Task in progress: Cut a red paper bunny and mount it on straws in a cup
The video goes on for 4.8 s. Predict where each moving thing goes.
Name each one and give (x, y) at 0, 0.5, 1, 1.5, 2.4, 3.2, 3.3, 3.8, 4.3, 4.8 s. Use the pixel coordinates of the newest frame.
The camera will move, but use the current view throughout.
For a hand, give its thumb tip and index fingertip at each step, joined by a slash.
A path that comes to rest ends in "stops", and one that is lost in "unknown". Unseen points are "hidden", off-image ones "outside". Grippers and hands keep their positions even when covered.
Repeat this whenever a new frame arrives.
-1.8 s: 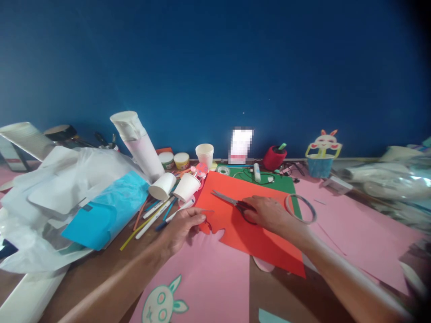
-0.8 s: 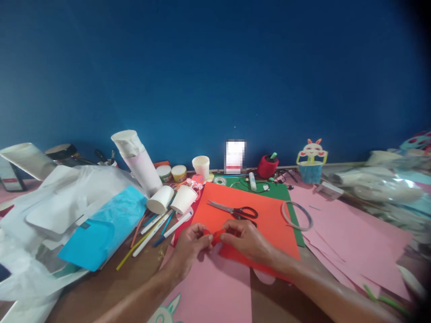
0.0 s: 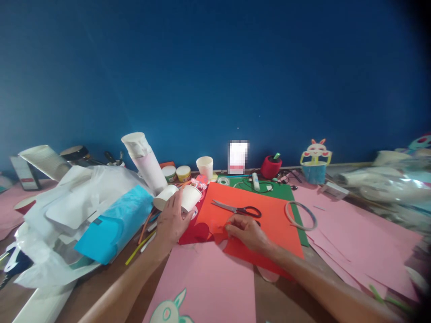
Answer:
white paper cup with red bunny on straws: (190, 197) (192, 197) (210, 209) (219, 216) hidden (215, 287) (215, 287) (213, 289) stops
small red paper bunny-ear cutout: (220, 233) (220, 232) (222, 219) (226, 209) (210, 251) (224, 221) (223, 222) (222, 228) stops
left hand: (192, 208)/(184, 188) (191, 207)/(183, 188) (209, 220)/(195, 201) (218, 231)/(204, 207) unknown
right hand: (227, 227)/(229, 233) (226, 227)/(229, 232) (230, 217)/(229, 219) (234, 210)/(233, 214) (219, 246)/(221, 250) (230, 218)/(233, 225) (230, 220)/(232, 226) (229, 223)/(232, 229) stops

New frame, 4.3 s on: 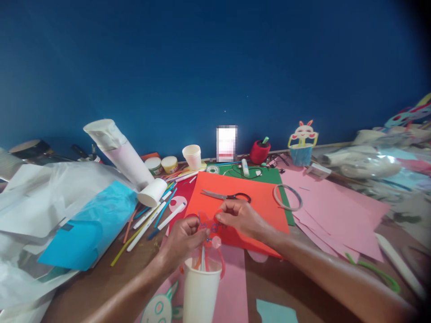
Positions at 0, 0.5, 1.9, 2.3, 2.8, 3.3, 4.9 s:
white paper cup with red bunny on straws: (201, 285) (201, 286) (202, 283) (202, 286) (201, 289) (201, 290) (198, 270)
small red paper bunny-ear cutout: (210, 222) (210, 221) (210, 219) (209, 224) (208, 223) (208, 223) (199, 216)
left hand: (213, 231)/(209, 232) (213, 230)/(208, 232) (212, 229)/(207, 233) (210, 226)/(204, 232) (211, 226)/(202, 232) (211, 227)/(201, 234) (197, 215)/(196, 219)
right hand: (216, 216)/(221, 221) (217, 215)/(220, 221) (215, 221)/(217, 226) (215, 222)/(217, 226) (214, 223)/(218, 227) (214, 223)/(219, 228) (225, 199)/(228, 206)

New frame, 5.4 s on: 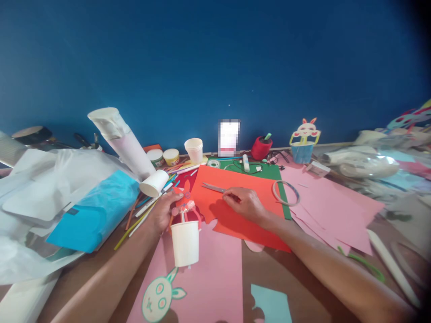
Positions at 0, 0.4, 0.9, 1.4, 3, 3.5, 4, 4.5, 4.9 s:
white paper cup with red bunny on straws: (185, 240) (189, 257) (191, 277) hidden (187, 245) (185, 246) (184, 254) stops
small red paper bunny-ear cutout: (182, 192) (194, 207) (205, 220) hidden (188, 195) (189, 194) (191, 200) stops
small roll of clear tape: (214, 162) (214, 162) (214, 162) (214, 162) (212, 164) (203, 189) (202, 192) stops
left hand: (185, 196)/(181, 197) (194, 204)/(190, 208) (203, 218)/(201, 220) unknown
right hand: (227, 196)/(224, 199) (227, 197)/(227, 197) (229, 193)/(229, 193) (232, 190)/(231, 191) (218, 167)/(214, 164) (210, 197)/(206, 193) (208, 203)/(204, 195) (207, 201)/(205, 196) (205, 201)/(206, 199)

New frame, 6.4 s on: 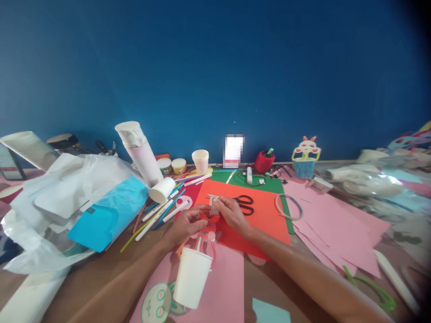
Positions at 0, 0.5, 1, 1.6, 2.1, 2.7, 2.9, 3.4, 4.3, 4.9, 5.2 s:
white paper cup with red bunny on straws: (193, 273) (196, 270) (201, 267) (200, 271) (197, 275) (194, 272) (194, 274) (192, 275) (191, 280) stops
small red paper bunny-ear cutout: (207, 218) (209, 218) (208, 219) (208, 222) (208, 224) (208, 221) (208, 222) (208, 223) (208, 226) stops
small roll of clear tape: (213, 203) (211, 206) (210, 206) (210, 210) (210, 210) (208, 209) (209, 210) (209, 211) (211, 214) stops
left hand: (209, 223)/(209, 226) (209, 221)/(209, 224) (207, 220)/(211, 213) (208, 222)/(212, 222) (208, 223)/(209, 228) (207, 222)/(207, 227) (206, 223)/(207, 225) (206, 224)/(208, 227) stops
right hand: (215, 199)/(217, 212) (214, 199)/(211, 212) (217, 198)/(214, 198) (214, 205)/(211, 205) (215, 206)/(214, 205) (216, 209)/(210, 204) (217, 206)/(210, 205) (217, 206)/(212, 205) (219, 207)/(216, 209) stops

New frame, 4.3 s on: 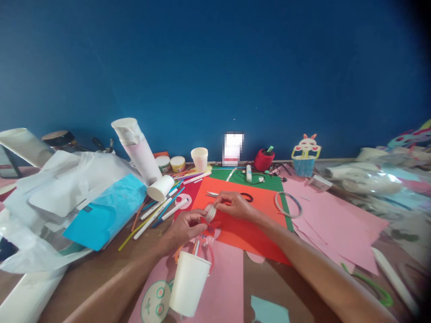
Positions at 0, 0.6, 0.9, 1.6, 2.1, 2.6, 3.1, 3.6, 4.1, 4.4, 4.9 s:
white paper cup with red bunny on straws: (190, 278) (191, 279) (190, 279) (191, 279) (193, 277) (193, 276) (186, 274) (183, 269) (181, 271) (181, 265) (186, 268)
small red paper bunny-ear cutout: (207, 224) (207, 225) (207, 225) (207, 225) (208, 224) (207, 223) (206, 222) (207, 218) (198, 212) (191, 207) (194, 208)
small roll of clear tape: (210, 213) (210, 214) (210, 214) (210, 213) (209, 212) (210, 211) (210, 211) (211, 208) (208, 207) (203, 202) (205, 202)
left hand: (207, 226)/(208, 227) (207, 227)/(208, 229) (206, 226)/(208, 228) (206, 227)/(207, 229) (208, 225)/(208, 226) (208, 225)/(209, 227) (207, 224)/(209, 223) (205, 222)/(208, 223) (198, 217)/(198, 216) (191, 211)/(192, 209) (195, 213)/(197, 212)
right hand: (219, 205)/(216, 207) (218, 208)/(217, 209) (218, 206)/(217, 209) (219, 206)/(216, 210) (219, 208)/(213, 209) (219, 206)/(216, 209) (220, 204)/(217, 206) (223, 198)/(220, 202) (223, 193)/(222, 196) (223, 189)/(220, 192) (218, 196)/(214, 193)

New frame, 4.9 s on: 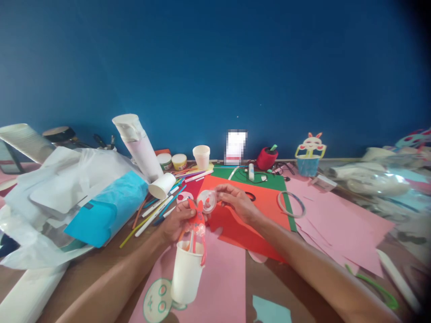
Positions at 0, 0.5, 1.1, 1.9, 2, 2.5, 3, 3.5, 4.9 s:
white paper cup with red bunny on straws: (187, 267) (187, 271) (187, 272) (184, 280) (184, 280) (196, 273) (201, 259) (207, 266) (209, 272)
small red paper bunny-ear cutout: (196, 206) (201, 210) (201, 211) (201, 217) (201, 217) (204, 211) (201, 208) (208, 212) (208, 215)
small roll of clear tape: (207, 201) (209, 203) (210, 203) (214, 213) (214, 213) (218, 203) (230, 205) hidden hidden
left hand: (197, 212)/(199, 210) (200, 216)/(199, 216) (201, 218)/(201, 216) (200, 222)/(205, 225) (200, 222)/(204, 225) (204, 216)/(207, 210) (203, 206)/(198, 209) (209, 211)/(205, 218) (207, 215)/(206, 221)
right hand: (220, 195)/(216, 191) (220, 195)/(217, 193) (223, 189)/(219, 187) (220, 199)/(216, 198) (221, 199)/(217, 198) (223, 190)/(224, 193) (222, 193)/(223, 198) (216, 209)/(215, 214) (215, 211)/(218, 216)

